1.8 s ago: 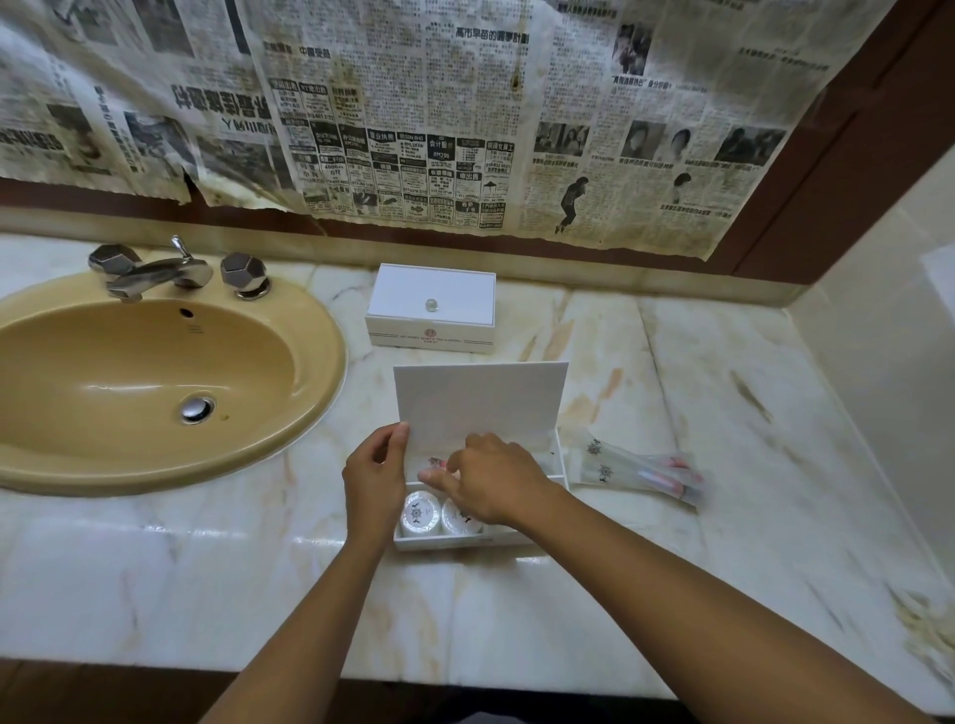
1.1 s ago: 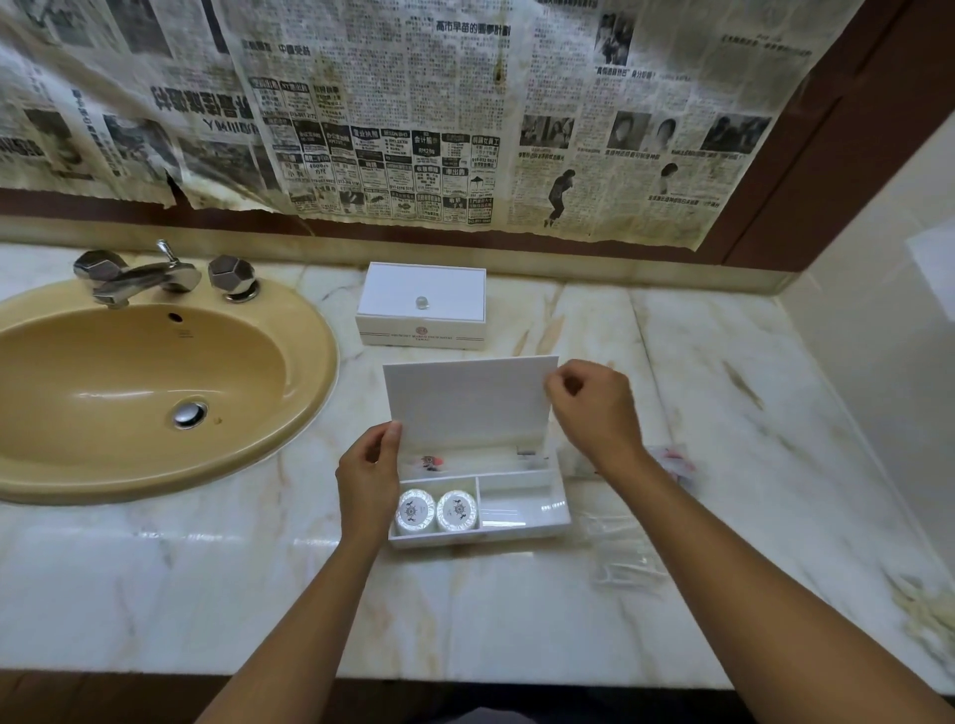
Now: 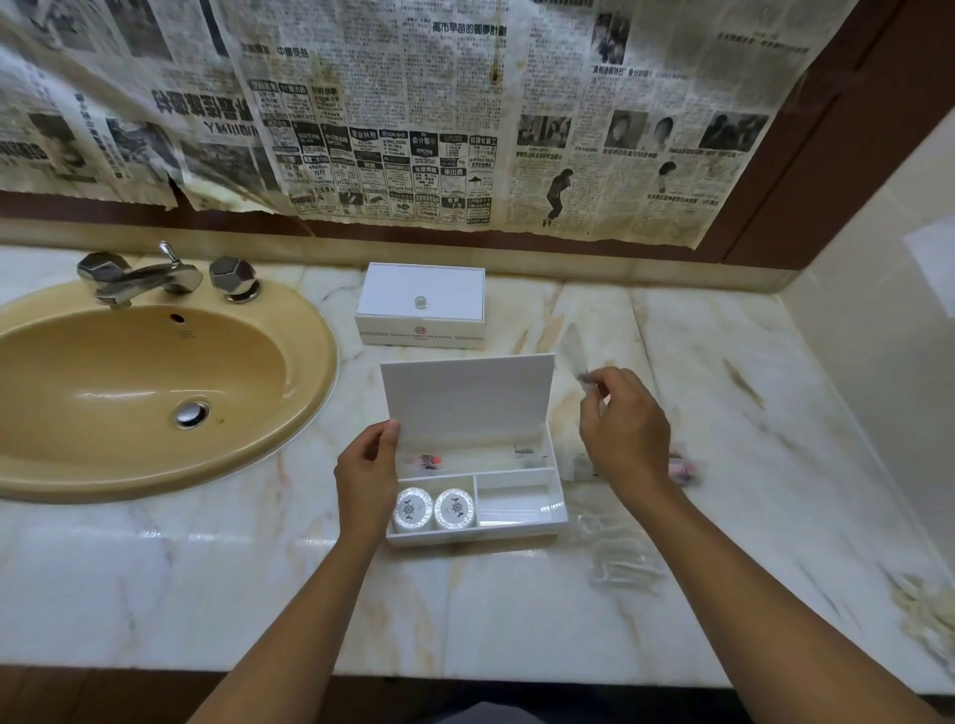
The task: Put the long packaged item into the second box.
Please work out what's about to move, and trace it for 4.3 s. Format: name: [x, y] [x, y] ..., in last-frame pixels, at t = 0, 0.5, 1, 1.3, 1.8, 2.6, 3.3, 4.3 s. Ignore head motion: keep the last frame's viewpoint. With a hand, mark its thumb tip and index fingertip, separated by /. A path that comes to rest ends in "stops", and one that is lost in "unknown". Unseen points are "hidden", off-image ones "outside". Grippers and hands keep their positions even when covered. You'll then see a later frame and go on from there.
long wrapped toothbrush kit: [592, 391] [438, 429] [435, 460] [477, 451] [472, 458] [472, 458] hidden hidden
long wrapped toothbrush kit: hidden [629, 460] [629, 460] [629, 460] [629, 460] [589, 427] [483, 455] [491, 452]
left hand: [390, 425]/[402, 426] [391, 431]/[404, 437] [390, 424]/[404, 426] [392, 438]/[402, 423] [390, 444]/[398, 423] [390, 447]/[400, 426] [386, 446]/[395, 427] [388, 436]/[401, 427]
right hand: [598, 388]/[590, 380] [455, 429]/[438, 421] [440, 449]/[449, 460] [432, 470]/[435, 453] [556, 423]/[548, 419] [588, 419]/[587, 414] [446, 448]/[436, 447] [402, 465]/[414, 473]

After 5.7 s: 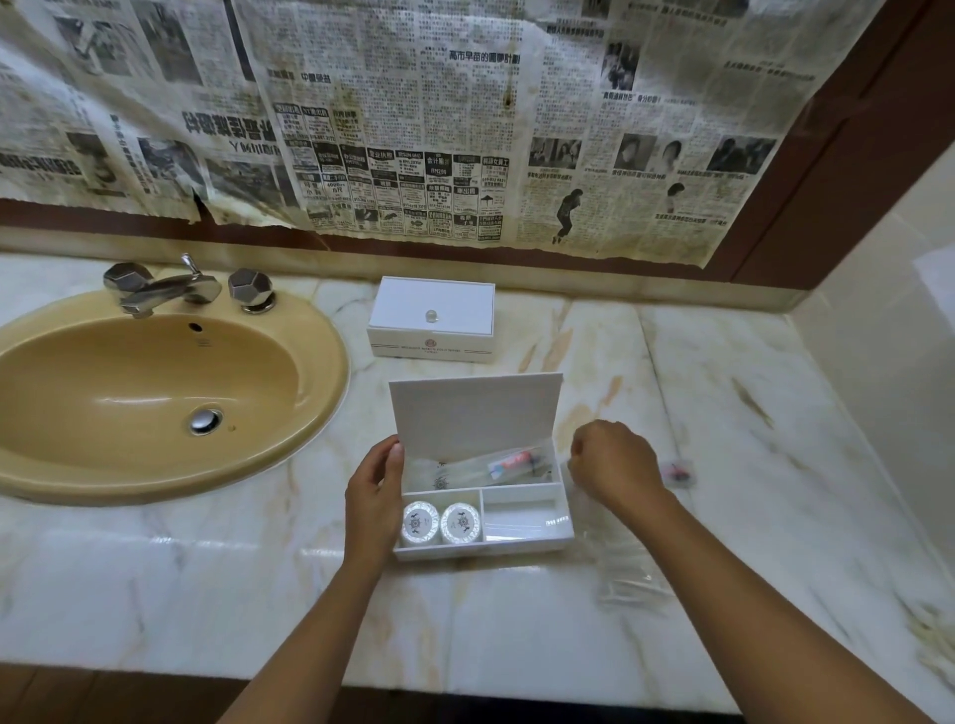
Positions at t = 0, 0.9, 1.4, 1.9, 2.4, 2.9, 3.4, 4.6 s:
long wrapped toothbrush kit: [657, 475] [612, 374] [448, 440] [482, 474] [490, 476] [472, 478] [496, 475] [481, 475]
right hand: [585, 452]/[583, 459] [618, 372]/[613, 368] [466, 440]/[455, 436] [421, 476]/[446, 495] [405, 483]/[417, 501] [459, 478]/[482, 474] [406, 493]/[417, 491] [591, 534]/[598, 494]

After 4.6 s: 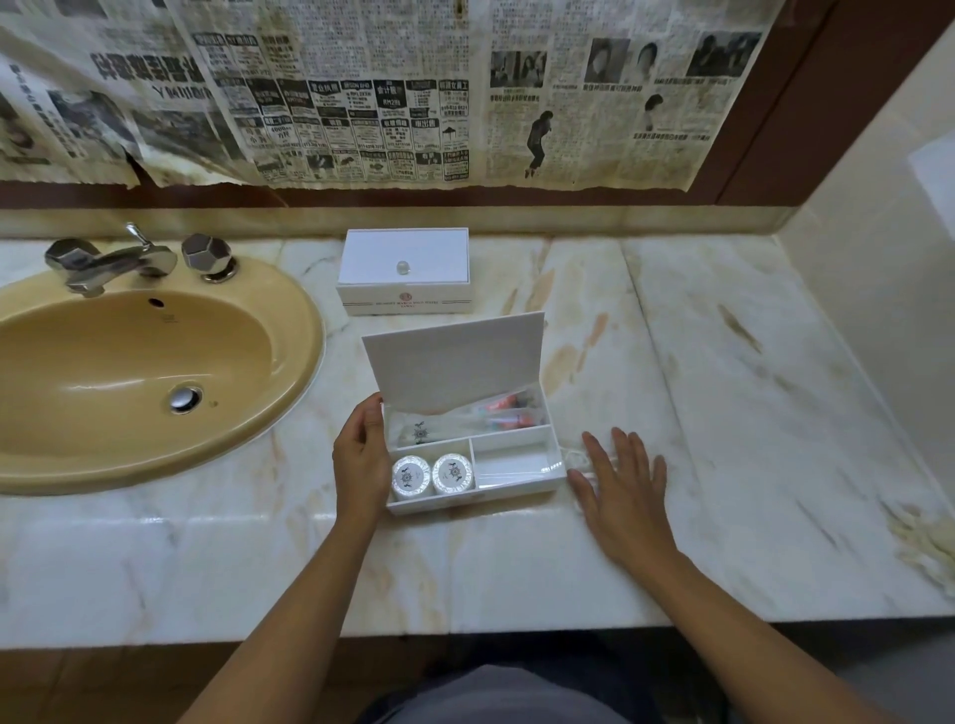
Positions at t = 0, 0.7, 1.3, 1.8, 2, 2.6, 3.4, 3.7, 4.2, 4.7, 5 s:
small clear sachet: [585, 460] [583, 443] [498, 458] [499, 465] [494, 466] [514, 466] [514, 466] [514, 466] hidden hidden hidden
small clear sachet: hidden hidden hidden hidden hidden hidden [587, 447] [579, 427] [500, 458] [500, 465] [491, 463]
right hand: [581, 473]/[588, 434] [603, 439]/[592, 437] [514, 449]/[495, 451] [522, 453]/[505, 436] [505, 461]/[505, 465] [572, 390]/[558, 383] [613, 436]/[585, 424] [608, 417]/[595, 424] [517, 439]/[508, 446] [520, 451]/[505, 443] [492, 463]/[493, 480]

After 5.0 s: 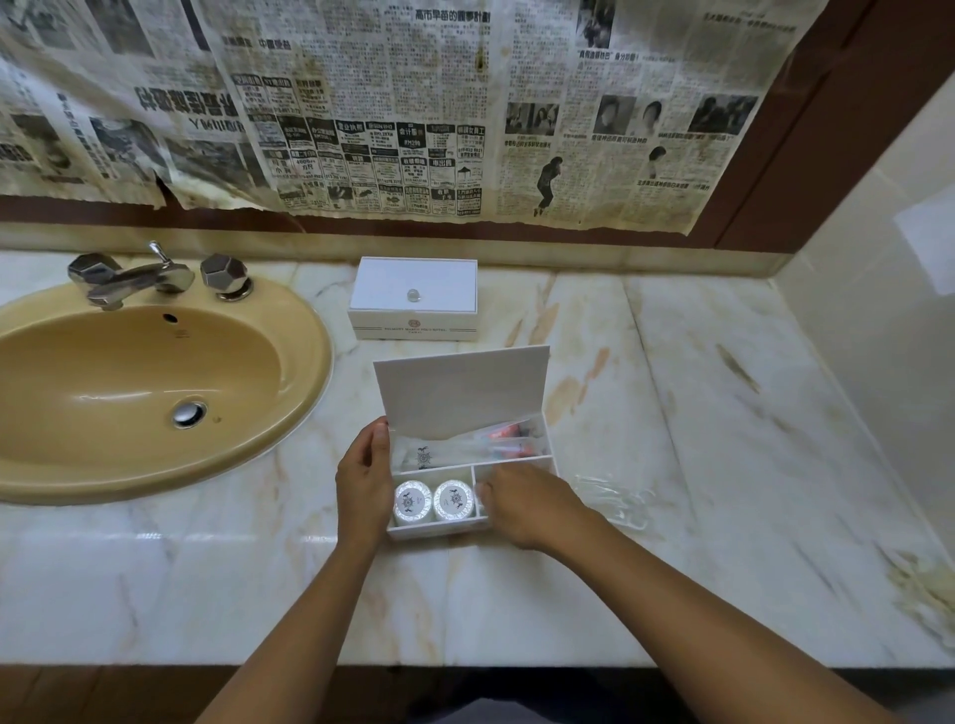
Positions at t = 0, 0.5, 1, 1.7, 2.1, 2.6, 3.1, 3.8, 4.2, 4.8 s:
small clear sachet: [492, 491] [513, 491] [513, 491] [513, 491] hidden hidden hidden hidden hidden hidden
small clear sachet: hidden hidden [581, 489] [552, 427] [500, 487] [493, 495] [513, 492] stops
small clear sachet: hidden hidden hidden hidden hidden hidden hidden [591, 499] [591, 499] [588, 471]
right hand: [493, 491]/[493, 509] [550, 434]/[526, 429] [603, 480]/[587, 475] [563, 422]/[555, 425] [526, 479]/[507, 466] [491, 494]/[500, 496] [560, 442]/[550, 433] [617, 486]/[595, 488] [616, 477]/[590, 473] [619, 469]/[598, 472]

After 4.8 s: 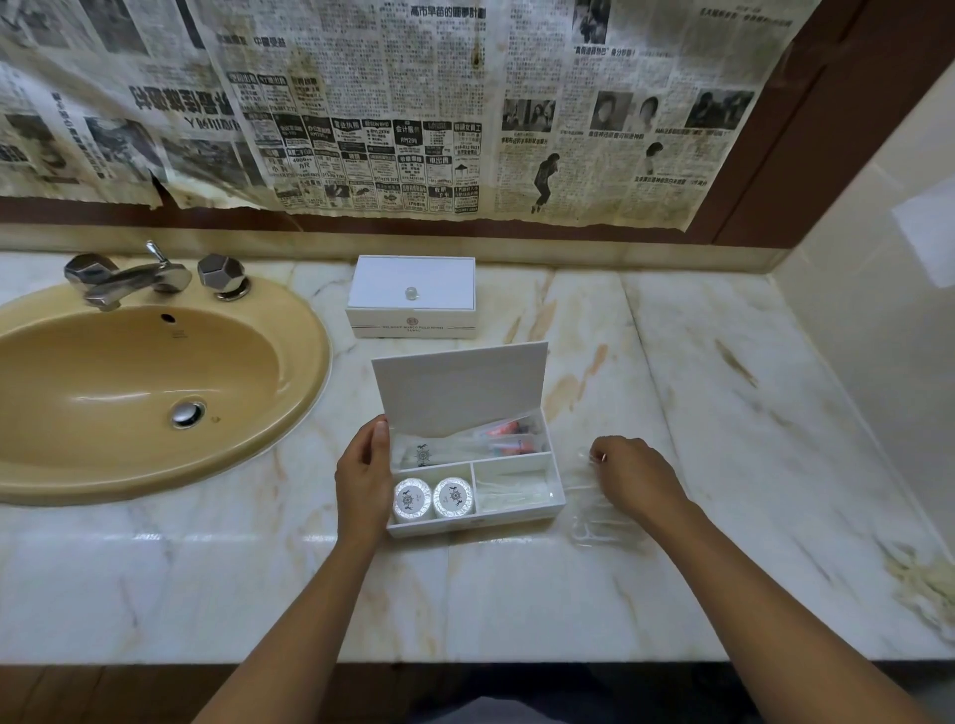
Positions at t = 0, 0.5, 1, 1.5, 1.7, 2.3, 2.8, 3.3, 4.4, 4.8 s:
small clear sachet: [588, 467] [519, 437] [497, 483] [496, 491] [510, 488] [510, 488] [510, 488] hidden hidden hidden
small clear sachet: hidden hidden hidden hidden hidden [589, 500] [579, 468] [529, 432] [496, 490] [514, 488]
right hand: [618, 465]/[597, 468] [548, 434]/[525, 424] [517, 484]/[504, 483] [515, 488]/[491, 484] [524, 445]/[507, 442] [607, 487]/[581, 478] [602, 455]/[584, 458] [543, 421]/[534, 418] [504, 476]/[503, 496] [574, 474]/[572, 432]

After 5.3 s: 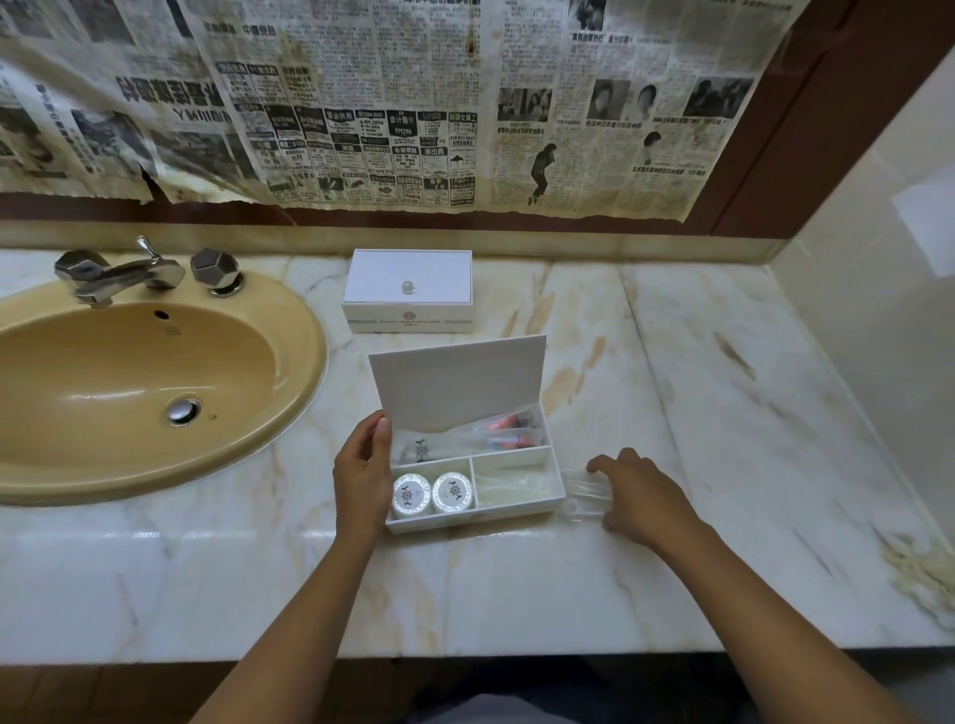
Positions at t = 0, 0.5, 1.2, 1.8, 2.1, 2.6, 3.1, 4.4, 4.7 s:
small clear sachet: [585, 491] [580, 476] [580, 456] [505, 475] [498, 481] [489, 487] [513, 481] [513, 481] hidden
small clear sachet: hidden hidden [607, 488] [607, 488] [607, 488] [607, 488] [580, 482] [538, 418] [507, 474]
right hand: [612, 513]/[587, 466] [587, 464]/[583, 438] [612, 445]/[603, 451] [533, 475]/[515, 470] [530, 488]/[513, 481] [500, 478]/[481, 473] [596, 474]/[579, 457] [531, 415]/[531, 422] [530, 463]/[515, 462]

